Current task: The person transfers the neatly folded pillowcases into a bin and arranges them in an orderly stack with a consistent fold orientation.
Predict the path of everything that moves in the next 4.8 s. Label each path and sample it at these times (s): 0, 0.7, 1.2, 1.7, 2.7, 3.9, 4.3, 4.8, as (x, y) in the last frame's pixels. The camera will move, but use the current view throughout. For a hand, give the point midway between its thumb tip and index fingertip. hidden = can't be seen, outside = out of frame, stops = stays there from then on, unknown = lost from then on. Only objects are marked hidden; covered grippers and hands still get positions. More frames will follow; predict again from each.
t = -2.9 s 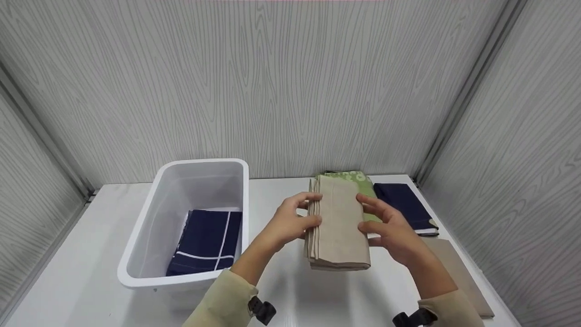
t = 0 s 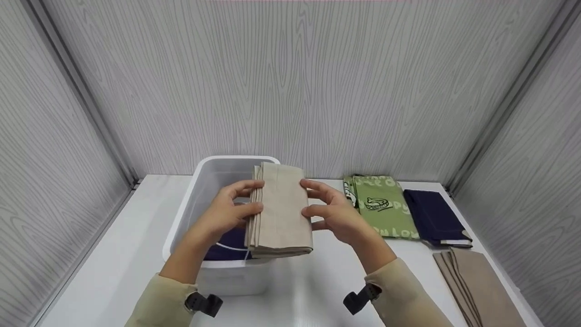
folded beige pillowcase: hidden (259, 206) (252, 206) (247, 206) (241, 203) (236, 205) stops

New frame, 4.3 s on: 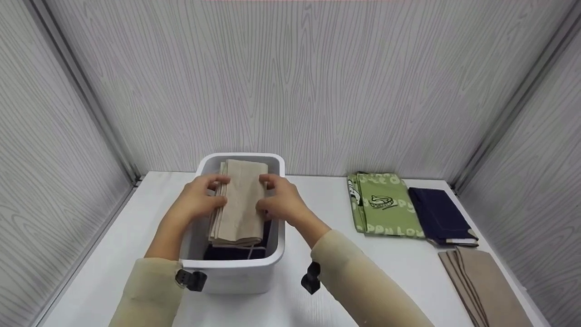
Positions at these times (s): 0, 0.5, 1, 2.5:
folded beige pillowcase: (240, 202) (239, 202) (244, 233) (244, 233)
left hand: (223, 185) (222, 185) (217, 180) (346, 214)
right hand: (255, 188) (256, 187) (267, 180) (377, 203)

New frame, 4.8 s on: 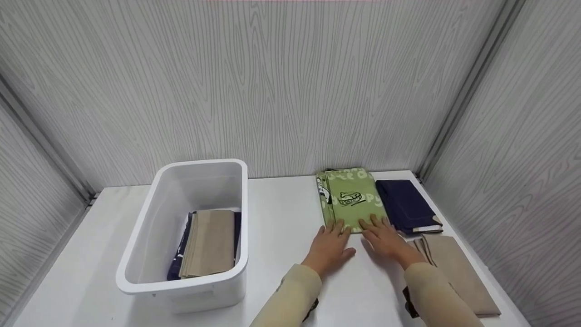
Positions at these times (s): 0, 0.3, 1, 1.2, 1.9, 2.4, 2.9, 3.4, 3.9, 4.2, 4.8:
folded green printed pillowcase: (351, 200) (351, 200) (349, 205) (347, 207) (345, 211) (344, 213) (345, 214) (344, 213) (343, 216) (342, 218) (339, 221)
left hand: (348, 233) (347, 233) (348, 238) (347, 241) (346, 248) (346, 252) (345, 254) (345, 256) (345, 258) (344, 261) (342, 267)
right hand: (359, 220) (358, 221) (357, 226) (357, 228) (356, 234) (356, 238) (355, 241) (354, 242) (353, 245) (352, 248) (350, 252)

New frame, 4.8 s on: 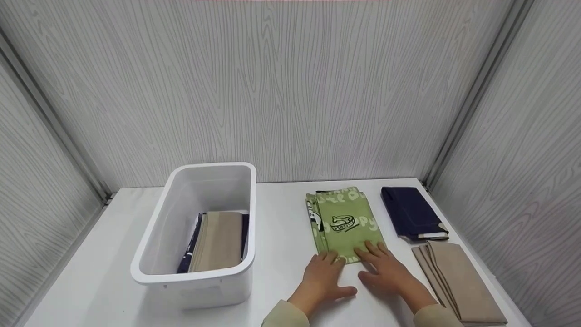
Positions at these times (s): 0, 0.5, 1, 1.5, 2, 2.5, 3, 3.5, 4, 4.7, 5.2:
folded green printed pillowcase: (343, 224) (342, 227) (340, 231) (337, 237) (336, 238) (336, 238) (336, 238) (335, 240) (334, 242) (336, 247) (337, 250)
left hand: (346, 270) (344, 274) (341, 280) (337, 287) (329, 267) (297, 234) (288, 237) (295, 236) (295, 233) (302, 234) (305, 235)
right hand: (354, 256) (352, 260) (350, 265) (346, 272) (354, 253) (380, 236) (385, 238) (382, 240) (379, 240) (376, 237) (371, 234)

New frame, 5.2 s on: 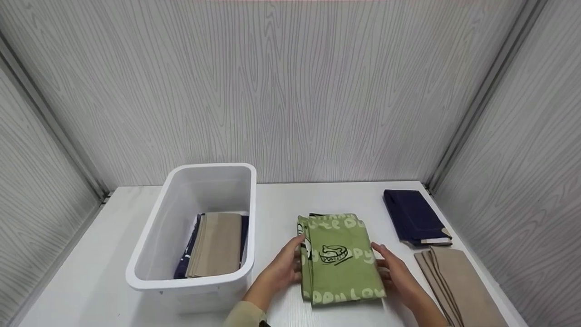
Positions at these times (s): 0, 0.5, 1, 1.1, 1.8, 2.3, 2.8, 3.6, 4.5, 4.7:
folded green printed pillowcase: (338, 255) (338, 256) (336, 256) (336, 256) (337, 255) (337, 259) (336, 260) (340, 253) (346, 248) (347, 246)
left hand: (305, 239) (306, 233) (312, 243) (312, 244) (310, 246) (310, 247) (310, 246) (312, 239) (317, 233) (317, 231)
right hand: (373, 240) (366, 239) (360, 248) (360, 248) (361, 248) (361, 252) (357, 251) (363, 243) (369, 238) (370, 236)

